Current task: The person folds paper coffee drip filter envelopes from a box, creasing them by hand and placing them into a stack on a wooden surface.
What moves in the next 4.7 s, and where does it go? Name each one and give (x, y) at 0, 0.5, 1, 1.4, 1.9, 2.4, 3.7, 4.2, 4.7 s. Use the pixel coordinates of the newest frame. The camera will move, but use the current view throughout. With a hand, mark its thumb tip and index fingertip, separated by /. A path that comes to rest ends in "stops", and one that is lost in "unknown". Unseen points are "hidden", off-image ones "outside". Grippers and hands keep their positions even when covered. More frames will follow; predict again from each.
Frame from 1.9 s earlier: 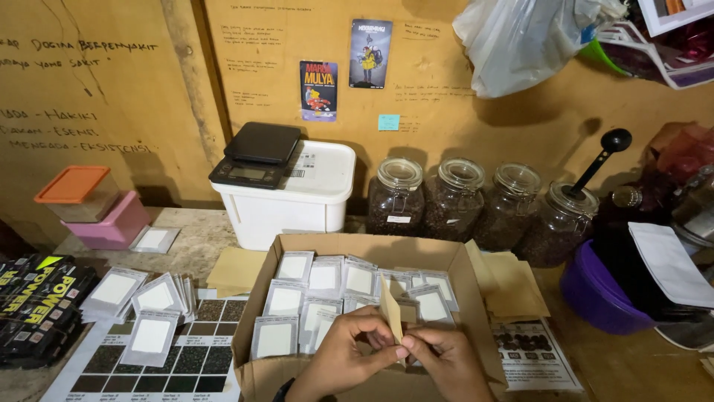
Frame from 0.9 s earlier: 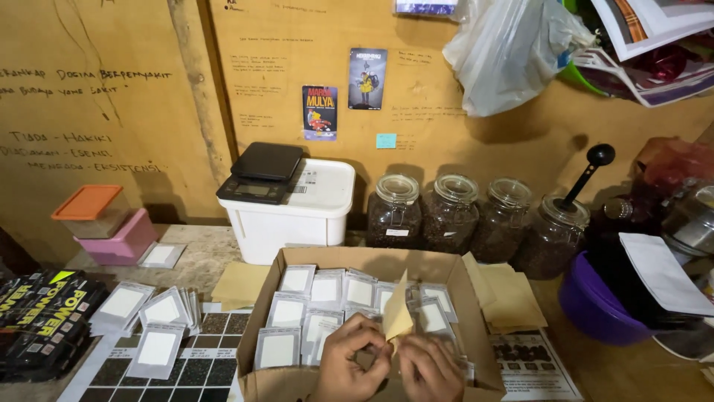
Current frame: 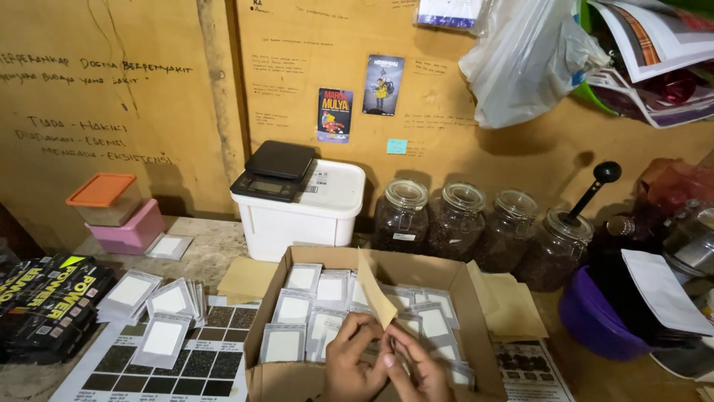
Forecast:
brown paper envelope: (376, 291) (387, 300) (356, 314) (360, 321) (363, 325) (358, 326) (362, 329) (356, 329) (353, 311)
white drip filter bag: hidden hidden hidden hidden hidden hidden (403, 366) (399, 369) (425, 328)
left hand: (387, 338)/(387, 335) (373, 333)/(378, 315) (360, 315)/(344, 270) (360, 319)/(347, 275) (365, 327)/(352, 275) (360, 323)/(354, 281) (358, 315)/(345, 295) (348, 313)/(342, 298) (329, 298)/(324, 298)
right hand: (388, 355)/(390, 327) (382, 361)/(396, 332) (349, 384)/(363, 338) (343, 383)/(367, 340) (339, 394)/(367, 336) (340, 390)/(367, 331) (407, 360)/(412, 352) (403, 381)/(415, 368) (431, 339)/(436, 332)

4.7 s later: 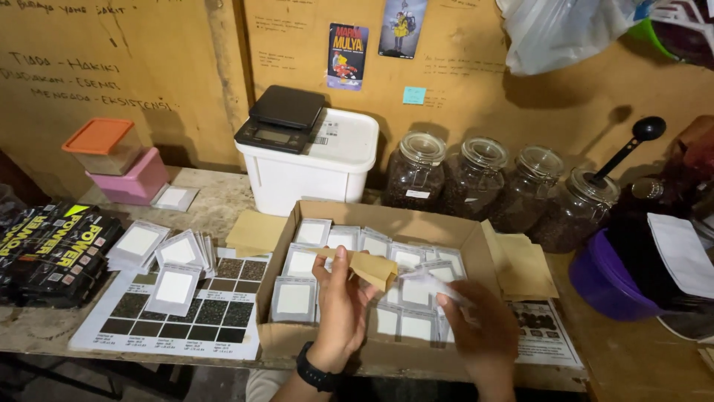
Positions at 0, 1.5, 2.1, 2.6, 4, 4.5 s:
brown paper envelope: (364, 267) (369, 273) (376, 276) (385, 281) (428, 292) (405, 305)
white drip filter bag: (437, 286) (409, 295) hidden hidden hidden hidden
left hand: (340, 253)/(334, 254) (349, 256)/(372, 256) (363, 262)/(371, 257) (377, 269)/(382, 252) (416, 292)/(424, 289) (405, 284)/(414, 290)
right hand: (443, 297)/(448, 290) (414, 306)/(416, 294) (379, 313)/(386, 295) (405, 314)/(398, 287) (434, 304)/(432, 289) (411, 317)/(405, 316)

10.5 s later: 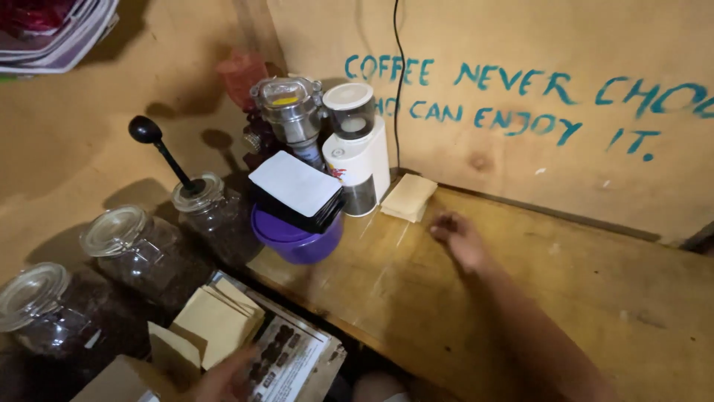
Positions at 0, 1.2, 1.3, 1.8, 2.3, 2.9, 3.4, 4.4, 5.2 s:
brown paper envelope: (409, 195) (422, 183) (421, 184) (421, 187) (416, 193) stops
brown paper envelope: (212, 324) (212, 324) (212, 324) (212, 324) (212, 324) (212, 324) (219, 322) outside outside
left hand: (283, 327)/(264, 312) (436, 197)/(416, 178) (435, 198)/(416, 180) (440, 199)/(409, 178) (394, 293)/(395, 295) outside outside outside outside
right hand: (432, 228)/(435, 216) (443, 233)/(446, 215) (443, 233)/(444, 217) (441, 232)/(446, 212) (445, 235)/(444, 228) (444, 231)/(451, 243) (212, 324)/(228, 301) outside outside

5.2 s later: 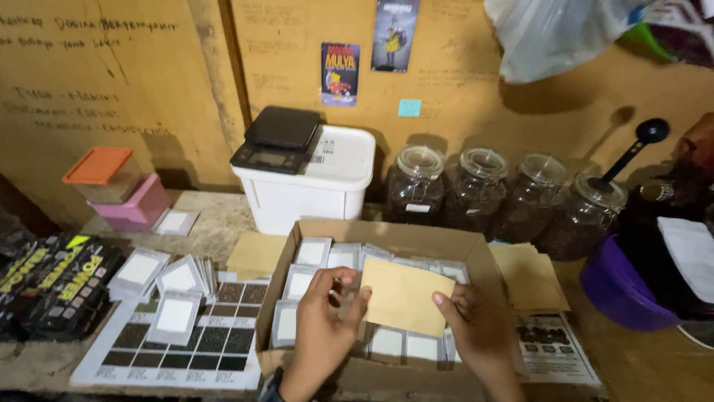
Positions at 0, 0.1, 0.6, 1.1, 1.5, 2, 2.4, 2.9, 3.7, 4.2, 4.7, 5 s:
brown paper envelope: (406, 296) (406, 293) (398, 298) (399, 304) (397, 305) (397, 308) (390, 308) (410, 324) (406, 321) (406, 333) (403, 338) (352, 301)
left hand: (366, 294)/(359, 287) (380, 295)/(375, 295) (420, 319)/(410, 320) (410, 313)/(406, 320) (414, 324)/(409, 326) (416, 325)/(410, 329) (410, 330)/(414, 333) (410, 339)/(410, 346) (397, 302)/(390, 267) (413, 324)/(404, 266) (416, 336)/(391, 270) (341, 289)/(335, 267)
right hand: (436, 298)/(459, 321) (432, 293)/(436, 303) (420, 311)/(407, 302) (411, 327)/(406, 308) (412, 332)/(409, 315) (417, 335)/(409, 321) (413, 336)/(406, 323) (427, 341)/(430, 349) (447, 363)/(429, 365) (408, 380)/(412, 353) (394, 385)/(401, 364) (443, 351)/(427, 334)

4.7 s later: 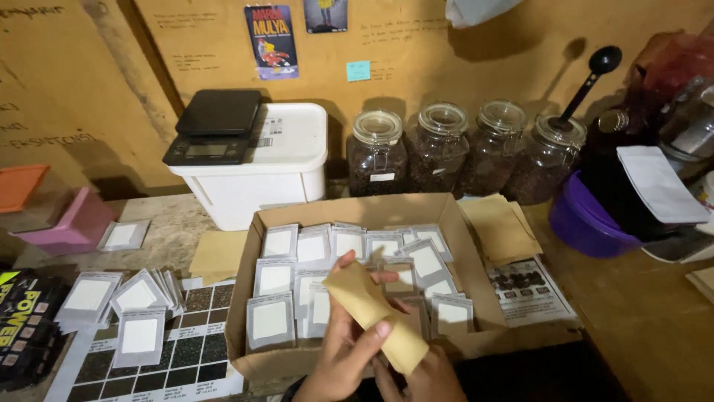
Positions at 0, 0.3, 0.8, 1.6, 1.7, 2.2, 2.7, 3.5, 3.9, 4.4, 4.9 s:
brown paper envelope: (377, 316) (319, 288) (319, 292) (320, 285) (320, 284) (319, 286) (320, 285) (331, 282) (323, 281) stops
white drip filter bag: hidden (400, 313) (405, 317) (429, 298) (416, 299) (364, 297) (360, 298) (372, 298) (371, 319) (365, 311) (357, 308)
left hand: (385, 317)/(352, 250) (305, 279)/(297, 255) (300, 283)/(293, 262) (297, 273)/(298, 265) (297, 273)/(299, 267) (305, 277)/(298, 258) (307, 276)/(295, 255) (321, 273)/(298, 250) (307, 272)/(300, 253) (313, 274)/(313, 255) (308, 270)/(321, 259)
right hand: (378, 361)/(382, 339) (420, 321)/(402, 307) (415, 322)/(409, 301) (427, 293)/(433, 282) (418, 299)/(429, 280) (372, 305)/(374, 304) (368, 302)/(362, 295) (377, 298)/(369, 291) (362, 325)/(357, 295) (364, 323)/(372, 308) (355, 328)/(362, 305)

